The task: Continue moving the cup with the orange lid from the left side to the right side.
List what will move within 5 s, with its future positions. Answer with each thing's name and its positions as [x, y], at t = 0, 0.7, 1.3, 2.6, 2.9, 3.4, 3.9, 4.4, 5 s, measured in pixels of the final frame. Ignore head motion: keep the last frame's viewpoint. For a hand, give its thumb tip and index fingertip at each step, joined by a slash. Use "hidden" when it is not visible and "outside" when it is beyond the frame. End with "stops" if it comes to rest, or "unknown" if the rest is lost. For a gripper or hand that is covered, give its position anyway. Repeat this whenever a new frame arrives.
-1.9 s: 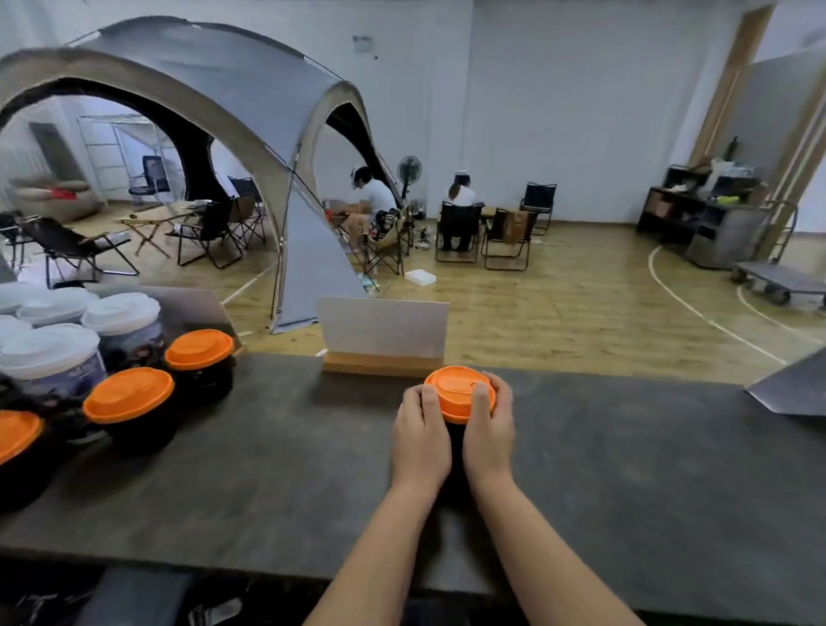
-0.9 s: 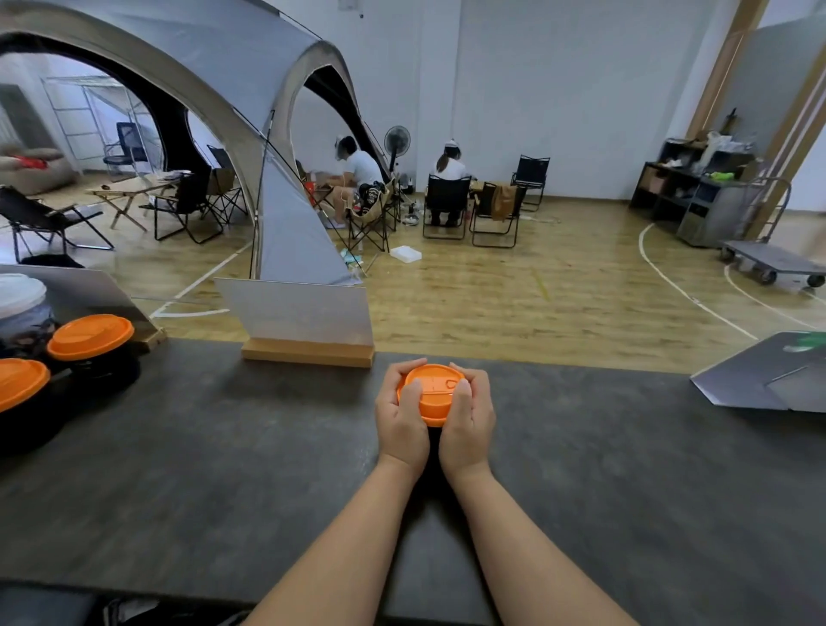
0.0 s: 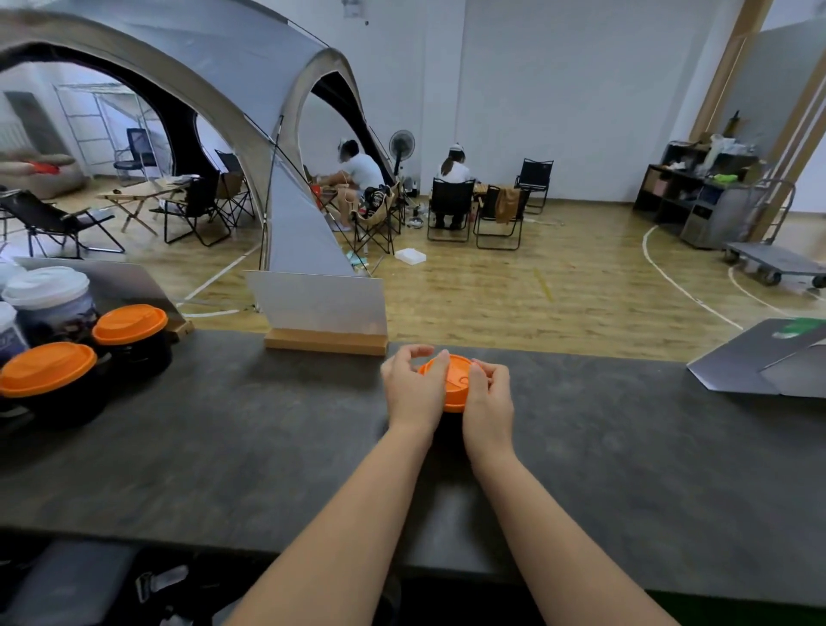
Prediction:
black cup with orange lid: [450, 392] [457, 396] [464, 403] [602, 439] [778, 457] outside outside stops
left hand: [442, 351]/[438, 350] [451, 375]/[455, 356] [461, 381]/[453, 359] [631, 453]/[571, 388] outside/[775, 424] outside outside [776, 387]/[788, 379] [285, 363]/[324, 365]
right hand: [474, 365]/[469, 364] [473, 376]/[459, 363] [473, 382]/[471, 365] [656, 424]/[645, 418] outside outside outside outside [454, 355]/[431, 345]

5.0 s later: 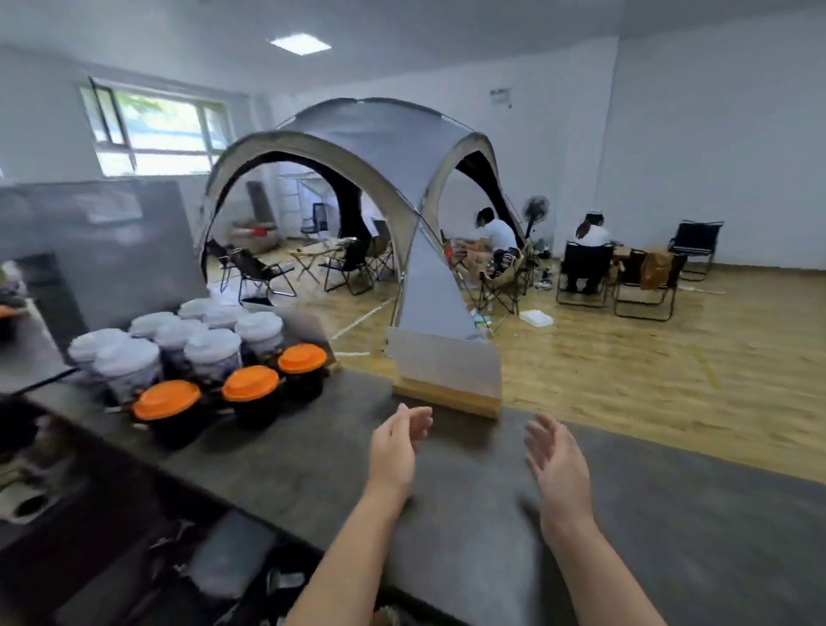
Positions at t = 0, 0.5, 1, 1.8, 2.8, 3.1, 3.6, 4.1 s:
black cup with orange lid: [253, 395] [253, 395] [277, 399] [607, 484] stops
left hand: [402, 409]/[434, 417] [204, 409]/[215, 404] [231, 395]/[246, 401] [589, 450]/[591, 459] [590, 449]/[591, 443] [591, 451]/[592, 447] [585, 438]/[596, 433] [597, 433]/[601, 433]
right hand: [559, 430]/[535, 415] [310, 394]/[298, 391] [297, 386]/[278, 390] [630, 461]/[627, 445] [629, 452]/[615, 443] [624, 456]/[614, 445] [623, 445]/[607, 441] [635, 451]/[612, 445]

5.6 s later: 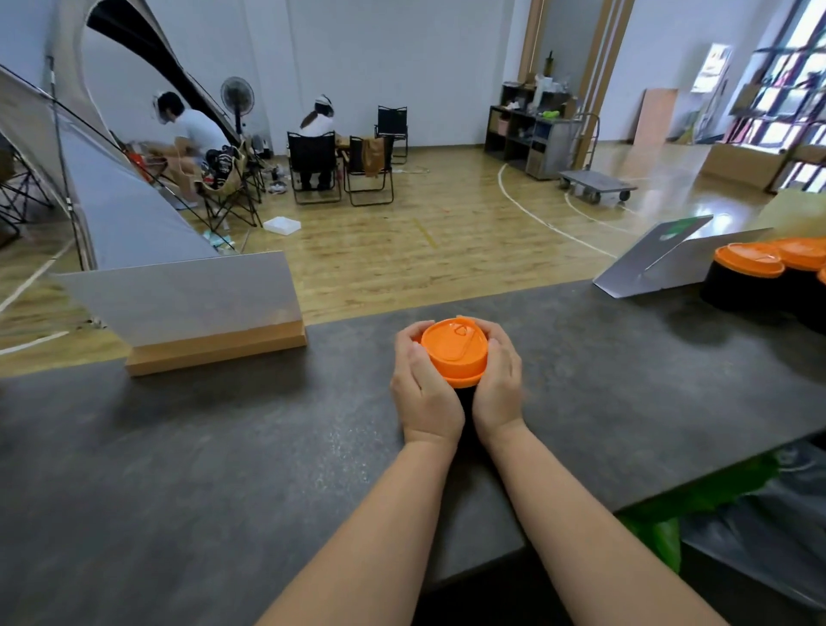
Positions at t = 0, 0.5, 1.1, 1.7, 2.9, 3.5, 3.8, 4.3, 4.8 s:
black cup with orange lid: [456, 361] [453, 355] [453, 353] [463, 362] [814, 309] [817, 302] outside hidden hidden
left hand: [412, 345]/[432, 327] [412, 339]/[407, 311] [408, 338]/[427, 317] [406, 343]/[417, 342] [815, 337]/[769, 294] [816, 331]/[772, 288] [752, 319]/[733, 293] [426, 330]/[434, 316] outside
right hand: [490, 340]/[460, 326] [492, 329]/[480, 324] [488, 337]/[463, 321] [500, 342]/[486, 325] outside outside outside [582, 336]/[553, 314] [91, 399]/[62, 385]

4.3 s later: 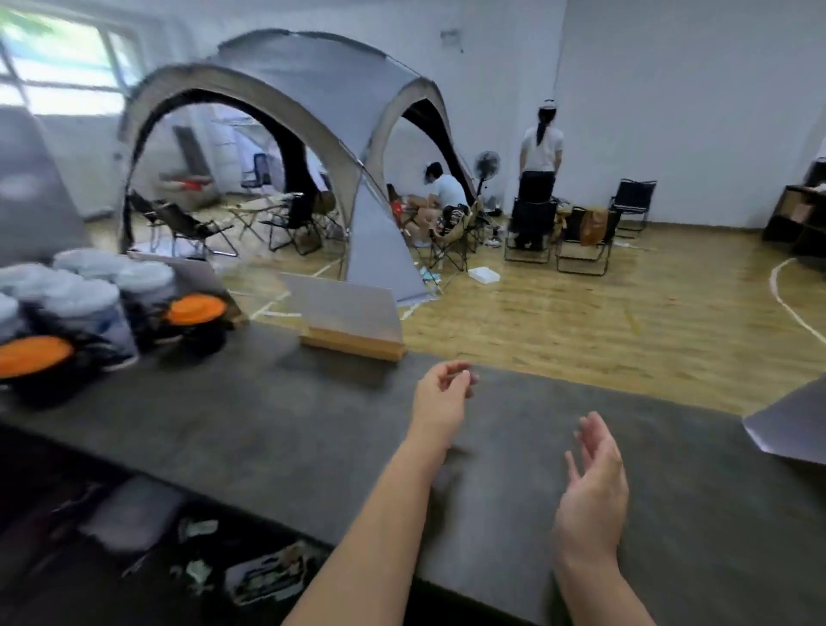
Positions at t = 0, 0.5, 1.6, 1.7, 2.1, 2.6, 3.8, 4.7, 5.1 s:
black cup with orange lid: [200, 321] [200, 321] [376, 368] [403, 376] [468, 405] [466, 405] [471, 408] [470, 411] [471, 419]
left hand: [464, 379]/[475, 370] [137, 353]/[151, 345] [344, 343]/[362, 358] [373, 348]/[388, 357] [447, 372]/[462, 366] [448, 381]/[467, 369] [458, 382]/[474, 375] [433, 377]/[458, 369] [434, 391]/[457, 377]
right hand: [606, 445]/[591, 412] [264, 340]/[259, 329] [400, 350]/[404, 342] [431, 359]/[435, 351] [491, 387]/[490, 367] [491, 383]/[482, 372] [486, 387]/[485, 373] [511, 402]/[490, 382] [516, 412]/[495, 390]

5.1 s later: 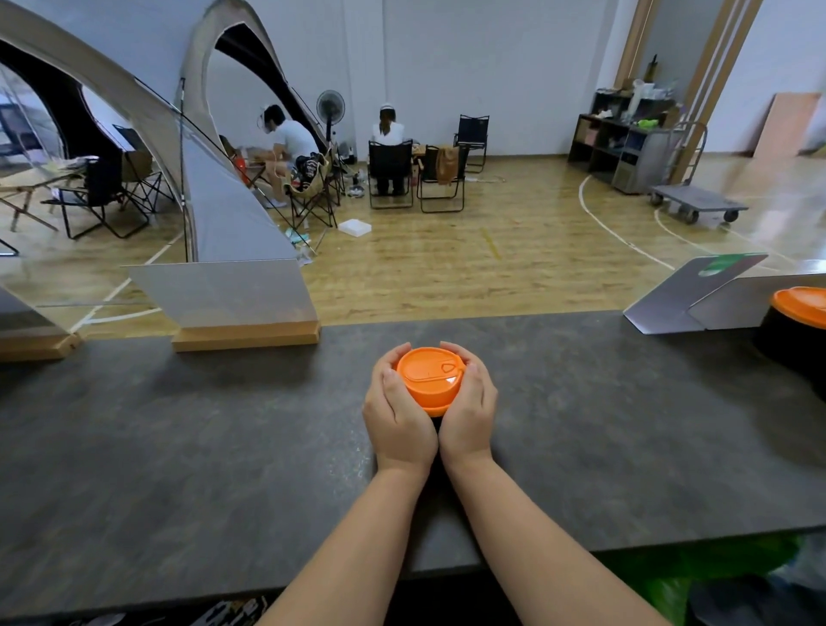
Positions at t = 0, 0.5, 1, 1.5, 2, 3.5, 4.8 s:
black cup with orange lid: [431, 385] [433, 386] [432, 384] [434, 385] [431, 382] outside outside
left hand: [386, 367]/[405, 345] [385, 362]/[401, 361] [392, 365]/[415, 345] [395, 375]/[402, 351] [390, 365]/[408, 344] outside outside
right hand: [474, 363]/[445, 347] [474, 356]/[451, 354] [470, 365]/[446, 346] [468, 362]/[449, 350] [465, 361]/[441, 345] outside outside

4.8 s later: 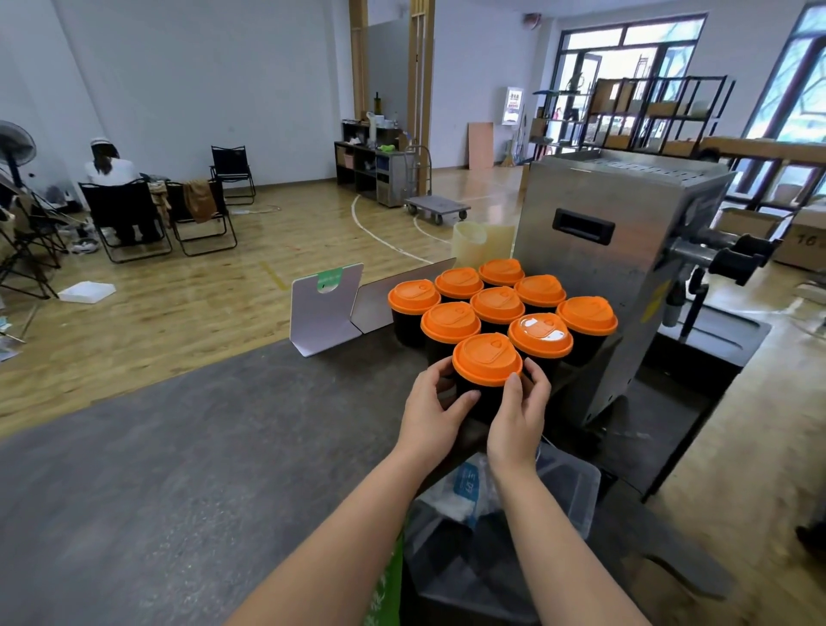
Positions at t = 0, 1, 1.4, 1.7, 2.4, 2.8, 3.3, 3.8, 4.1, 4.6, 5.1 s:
right hand: [517, 373]/[528, 359] outside unknown

